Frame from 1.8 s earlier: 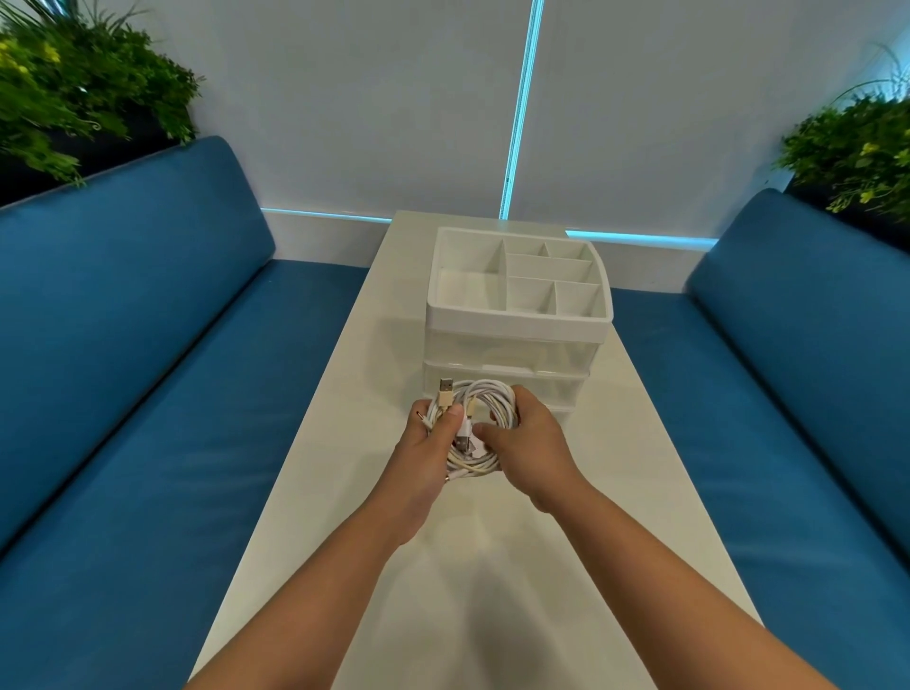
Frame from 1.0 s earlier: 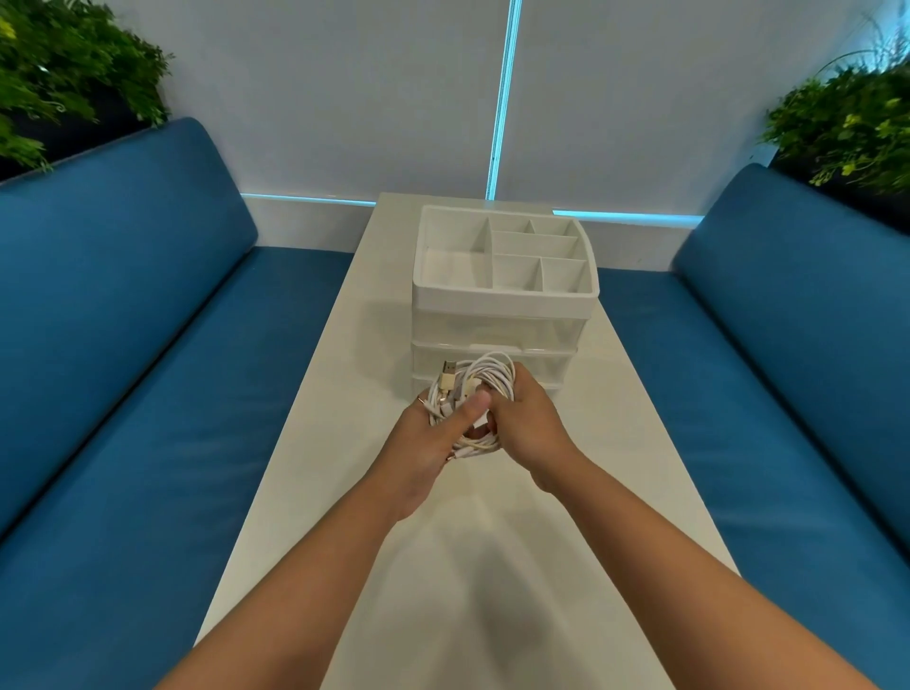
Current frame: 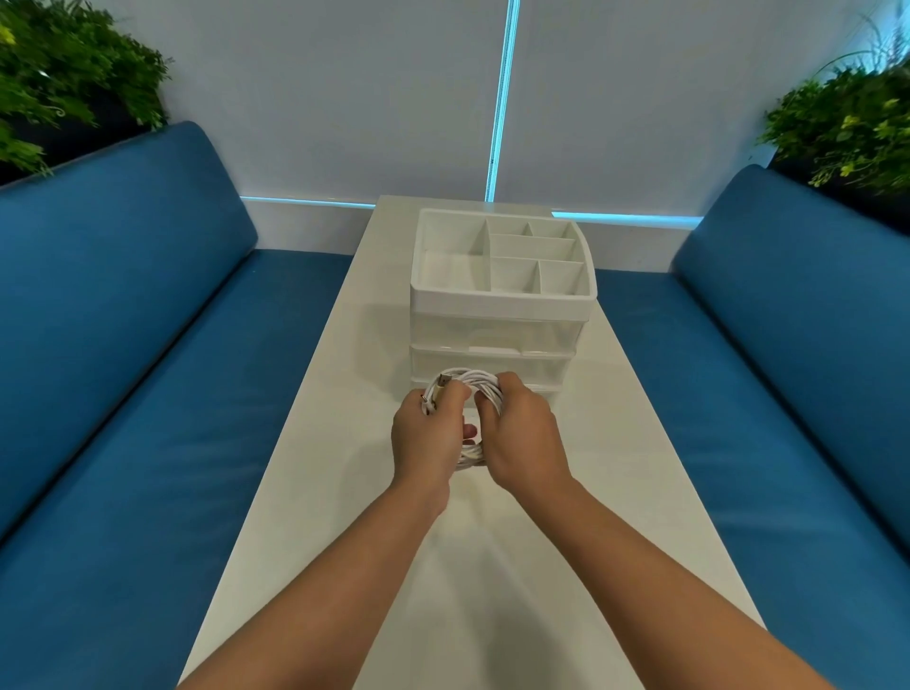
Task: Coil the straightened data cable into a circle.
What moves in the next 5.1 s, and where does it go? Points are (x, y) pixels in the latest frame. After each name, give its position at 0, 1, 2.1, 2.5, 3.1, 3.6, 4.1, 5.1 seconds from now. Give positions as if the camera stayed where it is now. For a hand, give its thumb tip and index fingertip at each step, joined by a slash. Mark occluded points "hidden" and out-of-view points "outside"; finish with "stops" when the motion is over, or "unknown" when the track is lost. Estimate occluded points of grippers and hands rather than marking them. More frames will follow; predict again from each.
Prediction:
white coiled data cable: (465, 414) (478, 449) (474, 440) (475, 446) (475, 428) (480, 424) (487, 425) (490, 432)
left hand: (460, 389)/(460, 398) (481, 424)/(493, 419) (472, 439)/(461, 371) (482, 448)/(464, 371) (473, 442)/(444, 375) (483, 429)/(479, 396) (475, 376)/(473, 355) (472, 370)/(490, 366)
right hand: (487, 390)/(483, 394) (484, 375)/(478, 430) (482, 423)/(481, 421) (488, 428)/(489, 425) (489, 421)/(482, 408) (489, 351)/(478, 403) (486, 357)/(490, 390) (488, 356)/(477, 389)

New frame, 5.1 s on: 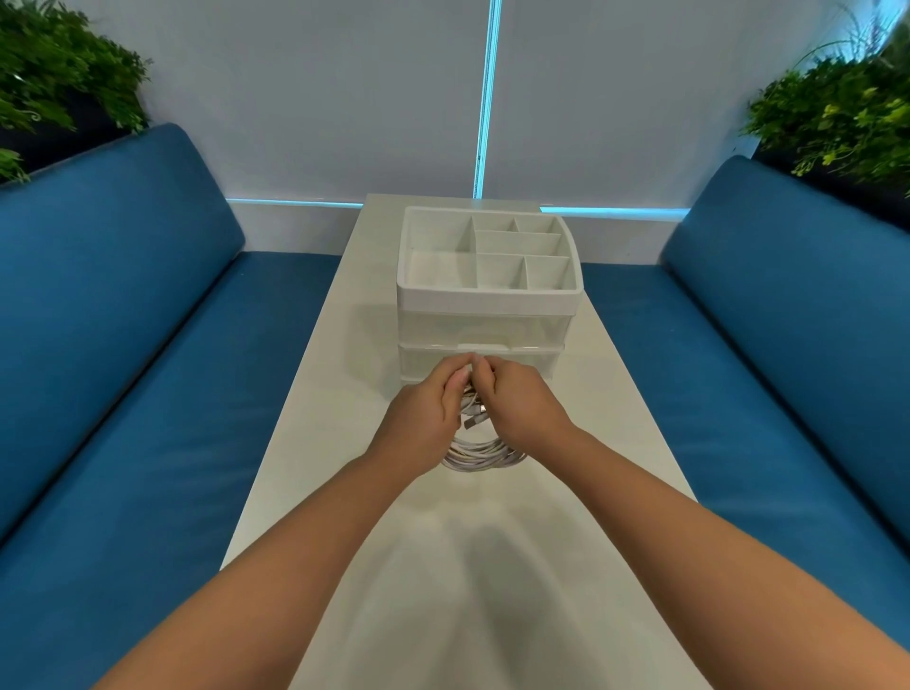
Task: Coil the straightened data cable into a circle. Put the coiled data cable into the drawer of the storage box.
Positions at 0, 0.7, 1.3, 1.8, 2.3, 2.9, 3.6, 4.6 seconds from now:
white coiled data cable: (479, 428) (482, 421) (479, 431) (473, 413) (470, 424) (472, 428) (467, 410) (410, 401)
left hand: (459, 368)/(478, 363) (471, 379)/(470, 374) (473, 385)/(479, 364) (451, 375)/(453, 370) (458, 393)/(451, 382) (464, 396)/(457, 396) (448, 374)/(447, 379) (386, 376)/(385, 383)
right hand: (476, 352)/(465, 386) (464, 345)/(481, 372) (472, 337)/(467, 379) (477, 340)/(465, 363) (467, 390)/(454, 387) (459, 376)/(447, 382) (462, 361)/(463, 367) (479, 349)/(479, 371)

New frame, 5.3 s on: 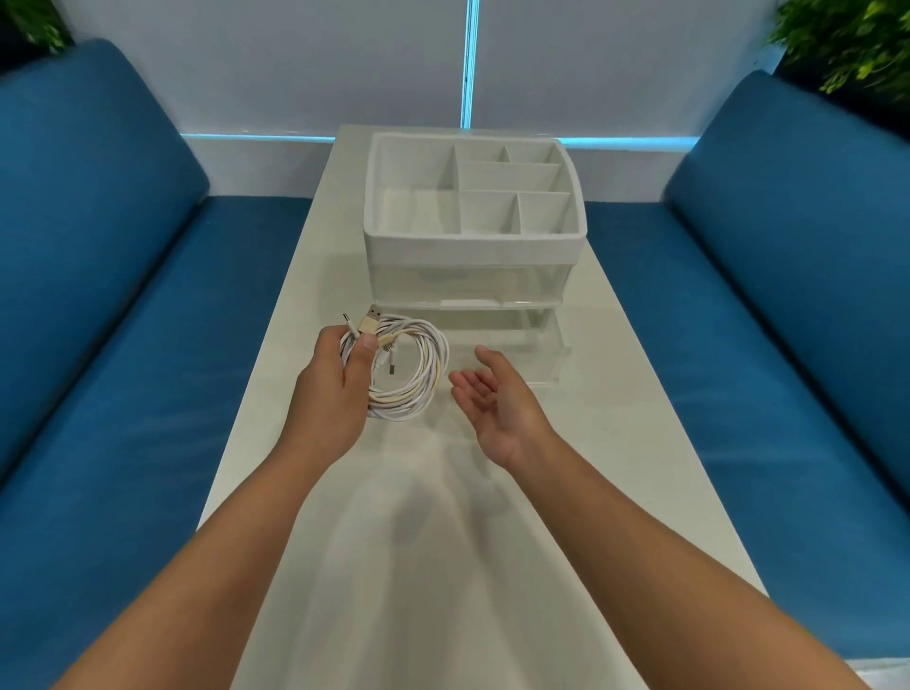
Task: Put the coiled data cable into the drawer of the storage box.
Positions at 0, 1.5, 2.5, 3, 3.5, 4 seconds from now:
white coiled data cable: (397, 364) (479, 351) (472, 335) (472, 335) hidden hidden
clear plastic drawer: (466, 349) (479, 361) (473, 365) (468, 338) (468, 321) (468, 320)
left hand: (367, 332)/(368, 339) (457, 316)/(432, 318) (424, 212)/(415, 187) (404, 231)/(416, 228) stops
right hand: (471, 350)/(467, 369) (475, 390)/(470, 406) (482, 400)/(465, 409) (486, 362)/(470, 370) (478, 324)/(463, 327) (479, 321)/(463, 327)

